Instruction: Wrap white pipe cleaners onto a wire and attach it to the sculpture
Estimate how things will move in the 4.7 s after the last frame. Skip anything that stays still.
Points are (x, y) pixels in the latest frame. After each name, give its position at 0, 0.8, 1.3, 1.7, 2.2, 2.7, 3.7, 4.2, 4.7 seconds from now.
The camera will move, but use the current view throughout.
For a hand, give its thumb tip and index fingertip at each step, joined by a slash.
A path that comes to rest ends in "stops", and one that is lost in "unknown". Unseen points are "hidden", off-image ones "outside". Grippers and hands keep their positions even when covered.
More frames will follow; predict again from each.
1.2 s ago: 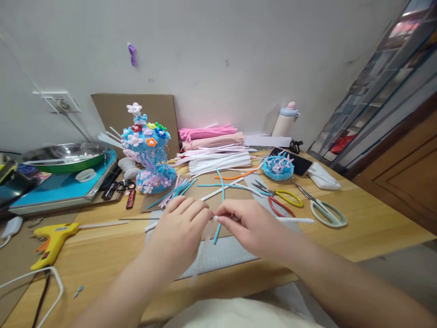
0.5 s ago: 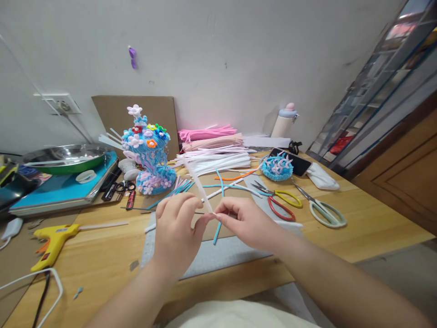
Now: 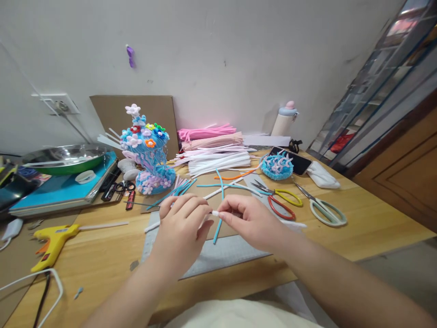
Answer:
wire wrapped in white pipe cleaner: (215, 213) (213, 215) (214, 220) (214, 227) (213, 228) (210, 234) (215, 220) (214, 223) (215, 225)
left hand: (206, 216)/(213, 215) (209, 215)/(210, 215) (203, 220)/(212, 219) (209, 224)/(212, 222) (201, 246)/(212, 242) (202, 226)/(202, 222) (209, 224)/(217, 218) (202, 220)/(201, 217) (195, 224)/(213, 220)
right hand: (218, 214)/(220, 221) (216, 217)/(219, 223) (214, 221)/(221, 225) (217, 230)/(220, 236) (215, 232)/(219, 233) (219, 238)/(216, 243) (219, 220)/(217, 228) (215, 224)/(217, 232) (217, 225)/(219, 232)

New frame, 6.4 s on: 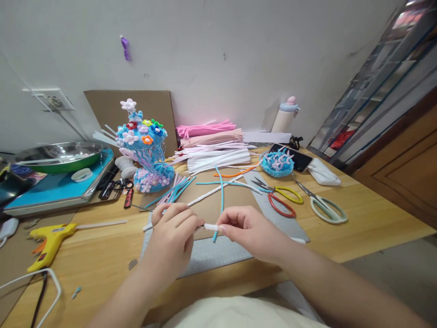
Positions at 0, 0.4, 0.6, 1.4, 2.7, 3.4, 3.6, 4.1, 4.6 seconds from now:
wire wrapped in white pipe cleaner: (212, 227) (213, 228) (211, 230) (212, 190) (205, 227) (215, 210) (217, 203) (208, 212) (212, 228)
left hand: (194, 223)/(205, 228) (205, 228)/(210, 224) (205, 226)/(205, 230) (208, 204)/(203, 214) (197, 245)/(207, 239) (202, 219)/(209, 218) (195, 216)/(199, 219) (191, 220)/(194, 221) (195, 221)/(192, 229)
right hand: (216, 228)/(218, 235) (217, 229)/(218, 237) (216, 231)/(217, 239) (228, 189)/(217, 188) (213, 227)/(208, 230) (218, 209)/(213, 216) (220, 202)/(216, 209) (221, 213)/(210, 212) (217, 223)/(208, 227)

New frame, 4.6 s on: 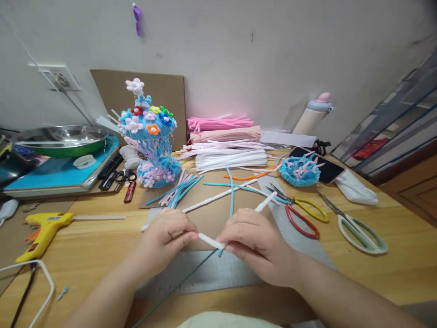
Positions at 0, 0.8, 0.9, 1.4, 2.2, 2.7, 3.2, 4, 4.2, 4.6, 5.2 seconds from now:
wire wrapped in white pipe cleaner: (221, 246) (218, 237) (221, 243) (227, 215) (224, 247) (222, 224) (221, 240) (215, 219) (216, 223) (231, 227) (231, 226)
left hand: (200, 232)/(196, 240) (197, 227)/(198, 235) (194, 222)/(194, 233) (223, 251)/(216, 270) (201, 226)/(199, 248) (195, 228)/(200, 218) (209, 238)/(221, 236) (213, 232)/(219, 228) (209, 238)/(223, 229) (217, 255)/(236, 240) (220, 230)/(231, 222)
right hand: (229, 244)/(218, 248) (230, 230)/(219, 236) (229, 234)/(220, 243) (236, 216)/(225, 213) (229, 234)/(222, 246) (226, 221)/(220, 225) (225, 239)/(221, 249) (230, 224)/(216, 220) (229, 224)/(218, 226) (235, 227)/(228, 233) (232, 225)/(228, 233)

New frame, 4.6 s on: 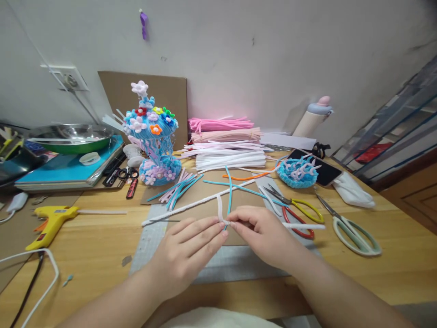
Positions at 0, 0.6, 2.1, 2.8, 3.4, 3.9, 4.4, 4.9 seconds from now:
left hand: (211, 248)/(229, 235) (216, 225)/(226, 219) (209, 220)/(212, 216) (207, 222)/(218, 218) (211, 225)/(214, 226) (209, 219)/(204, 214) (208, 221)/(216, 220) (206, 225)/(215, 225)

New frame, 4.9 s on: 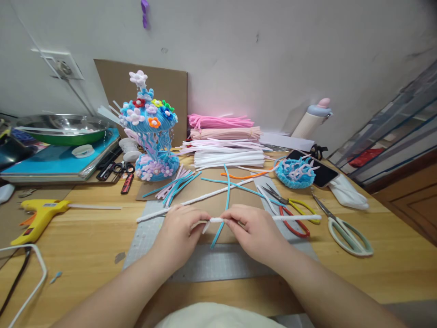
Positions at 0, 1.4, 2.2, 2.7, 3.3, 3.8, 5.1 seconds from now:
left hand: (204, 222)/(212, 222) (204, 218)/(212, 216) (205, 224)/(208, 225) (206, 225)/(209, 229) (201, 220)/(204, 221) (206, 227)/(207, 232) (208, 224)/(211, 221)
right hand: (227, 221)/(220, 224) (228, 219)/(221, 223) (227, 224)/(221, 227) (227, 226)/(219, 230) (228, 215)/(223, 213) (222, 223)/(220, 230) (222, 222)/(222, 226)

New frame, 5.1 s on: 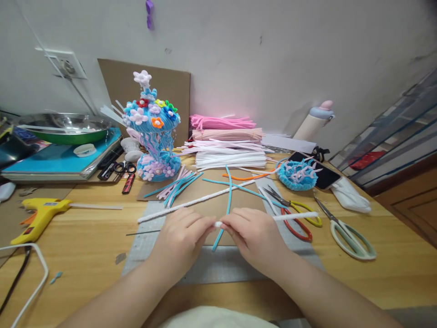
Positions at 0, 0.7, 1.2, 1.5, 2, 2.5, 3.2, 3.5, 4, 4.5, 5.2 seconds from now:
wire wrapped in white pipe cleaner: (218, 224) (219, 221) (216, 219) (217, 219) (215, 224) (217, 222) (219, 225) (221, 225) (222, 202) (216, 189) (220, 197)
left hand: (211, 226)/(214, 222) (207, 225)/(212, 222) (201, 218)/(202, 213) (199, 221)/(201, 221) (207, 225)/(208, 226) (207, 228)/(207, 230) (208, 227)/(208, 225) (206, 226)/(206, 229) (198, 217)/(190, 230) (199, 212)/(191, 228) (204, 216)/(195, 233)
right hand: (225, 223)/(225, 228) (231, 220)/(229, 227) (226, 222)/(222, 221) (229, 223)/(226, 225) (224, 226)/(220, 227) (226, 224)/(223, 228) (228, 225)/(224, 232) (229, 224)/(226, 229) (269, 170)/(268, 171) (275, 133)/(272, 131) (212, 163)/(211, 157)

